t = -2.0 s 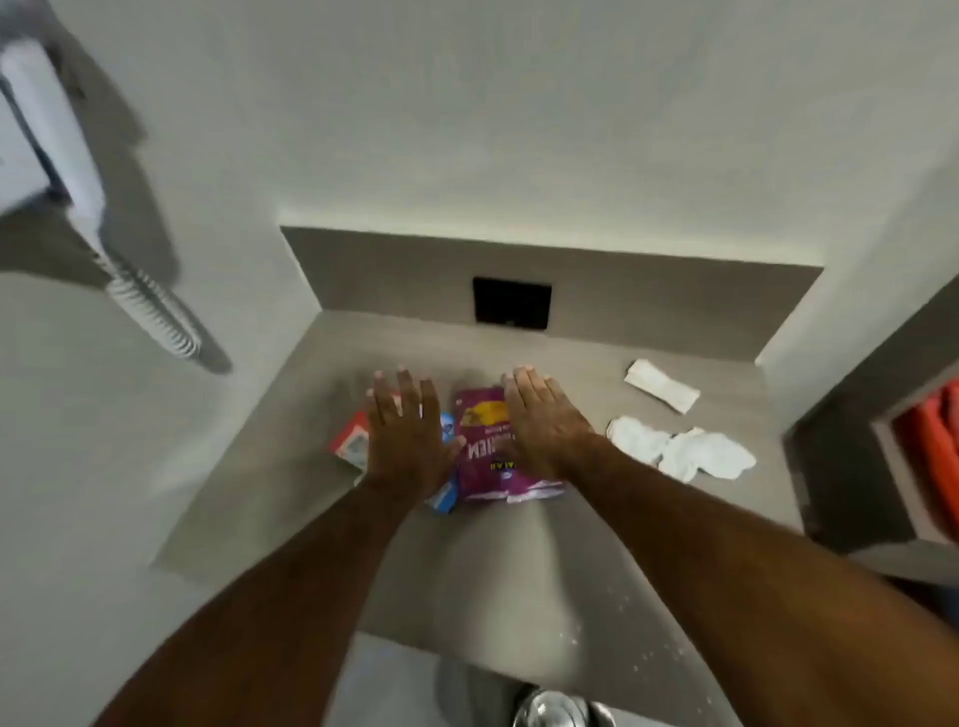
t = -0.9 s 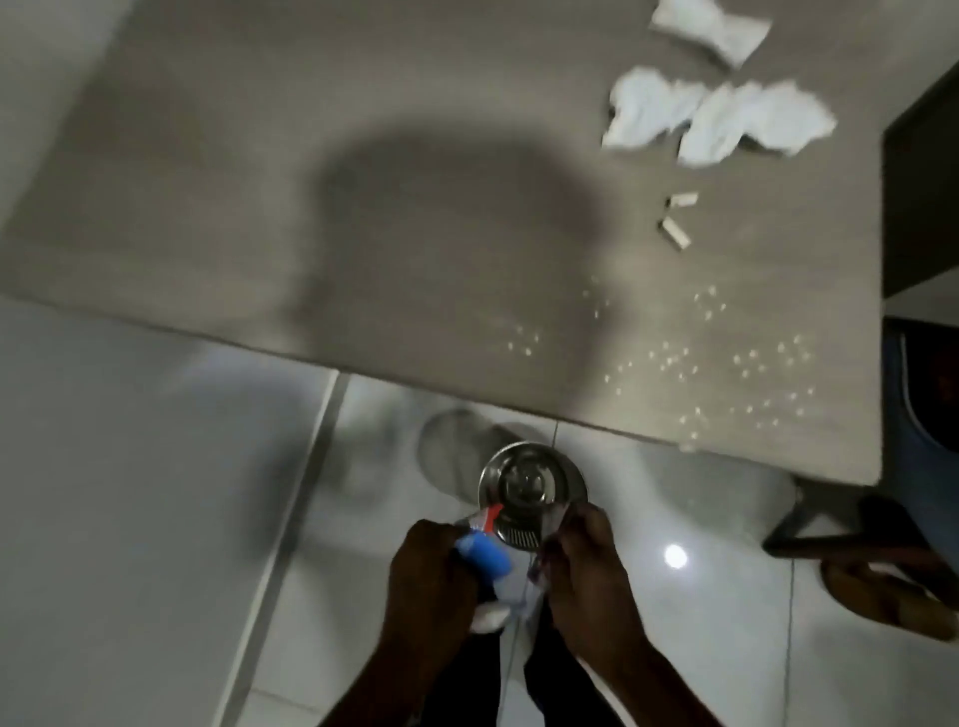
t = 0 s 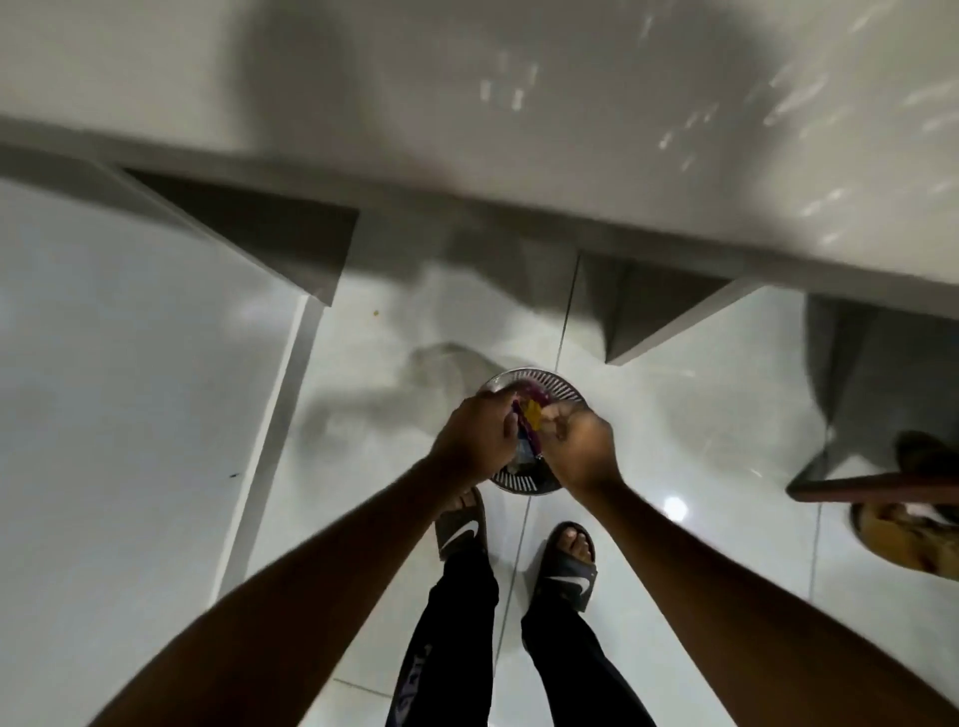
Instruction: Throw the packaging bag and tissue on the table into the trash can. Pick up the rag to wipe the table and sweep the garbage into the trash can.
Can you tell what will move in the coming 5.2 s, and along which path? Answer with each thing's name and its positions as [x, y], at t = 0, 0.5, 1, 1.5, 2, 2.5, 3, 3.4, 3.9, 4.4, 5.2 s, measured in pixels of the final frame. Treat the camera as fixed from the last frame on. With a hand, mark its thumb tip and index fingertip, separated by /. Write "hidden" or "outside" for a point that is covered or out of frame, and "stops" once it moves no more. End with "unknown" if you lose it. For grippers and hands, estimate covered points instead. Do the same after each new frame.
small crumpled white tissue: outside outside outside outside [626, 306] [521, 438] hidden hidden hidden hidden hidden
large crumpled white tissue: outside outside outside outside outside [555, 448] hidden hidden hidden hidden hidden
folded white tissue: outside outside outside outside [627, 382] [526, 444] [507, 422] stops
short white paper scrap: outside outside outside outside outside outside outside outside outside [576, 350] hidden
longer white paper scrap: outside outside outside outside outside outside outside outside outside [650, 362] hidden
left hand: [509, 411]/[516, 402] outside outside outside [597, 316]/[646, 340] [515, 453]/[522, 438] [524, 418]/[538, 392] outside outside [551, 345]/[555, 337] [515, 446]/[522, 404]
right hand: [546, 417]/[541, 425] outside outside outside outside [555, 459]/[551, 448] [575, 453]/[569, 419] outside outside [660, 373]/[658, 375] [563, 449]/[573, 432]

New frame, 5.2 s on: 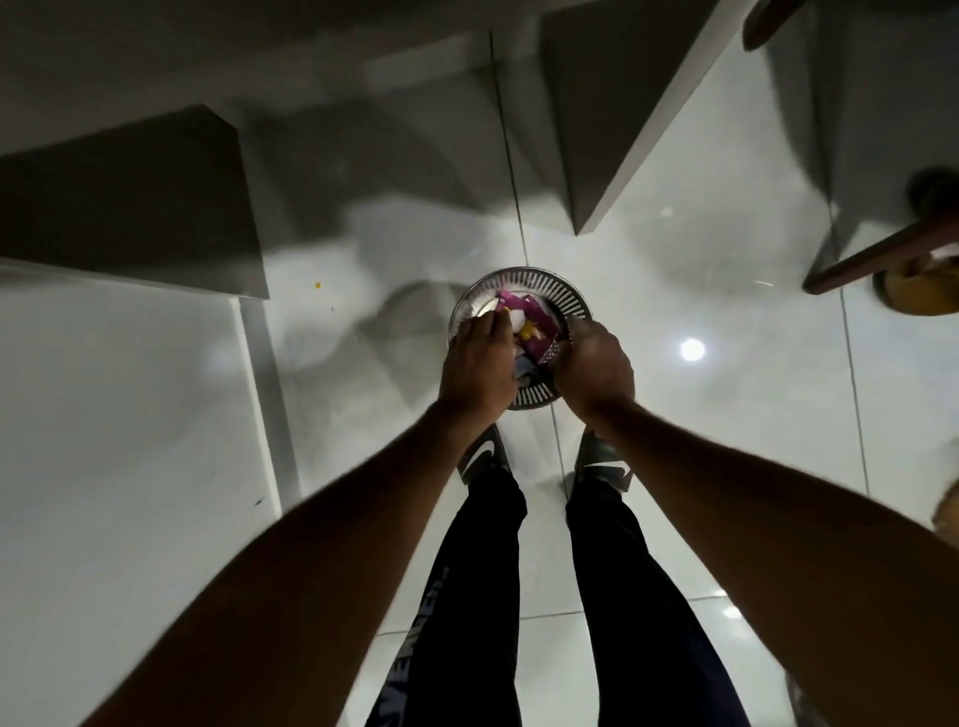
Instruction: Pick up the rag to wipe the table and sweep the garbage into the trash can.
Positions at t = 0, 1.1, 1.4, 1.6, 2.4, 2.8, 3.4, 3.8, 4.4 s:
pink-red rag: hidden hidden hidden hidden [720, 325] [603, 342] [628, 319] [666, 365] hidden
metal mesh trash can: [521, 337] [521, 337] [521, 337] [521, 337] [521, 337] [521, 337] [523, 330] [552, 337] [741, 231]

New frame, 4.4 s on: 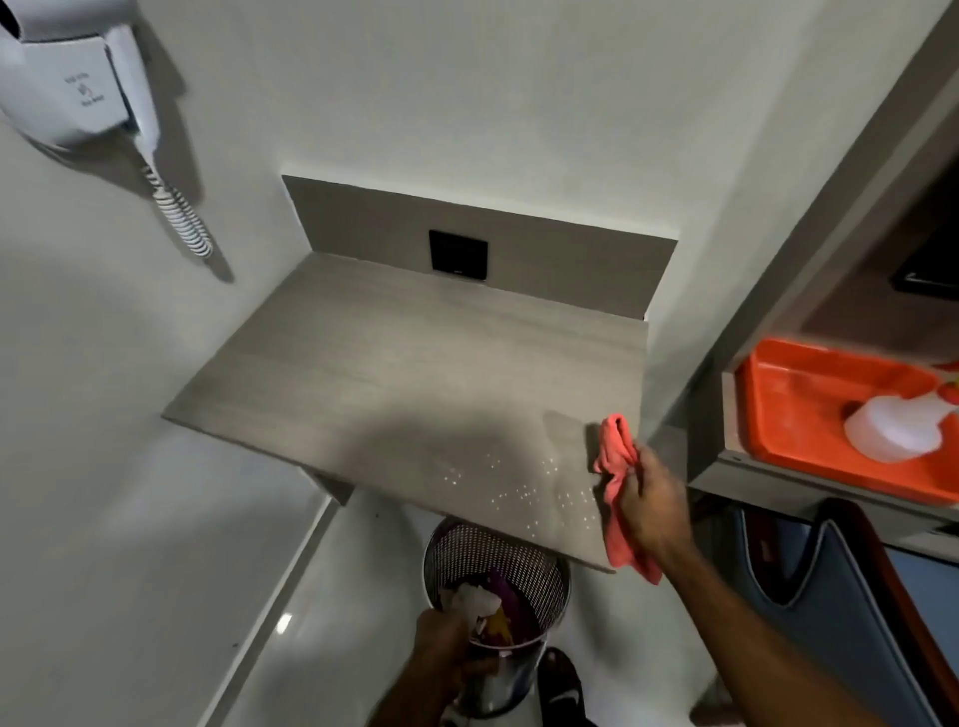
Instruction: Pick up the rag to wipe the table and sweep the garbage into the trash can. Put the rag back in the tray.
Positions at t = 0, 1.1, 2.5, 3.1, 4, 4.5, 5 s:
pink-red rag: [619, 492] [536, 442] [537, 663] [511, 631] [832, 447] [833, 411] [795, 386]
metal mesh trash can: [496, 592] [444, 574] [490, 647] [497, 668] hidden hidden hidden
left hand: [493, 619]/[483, 625] [420, 608]/[426, 614] [470, 678]/[469, 679] [508, 594]/[512, 627] [809, 410]/[786, 388] [819, 361]/[826, 362] [766, 343]/[772, 326]
right hand: [629, 472]/[623, 445] [535, 446]/[534, 411] [550, 665]/[546, 636] [519, 657]/[538, 633] [787, 436]/[818, 417] [829, 417]/[850, 404] [795, 404]/[827, 399]

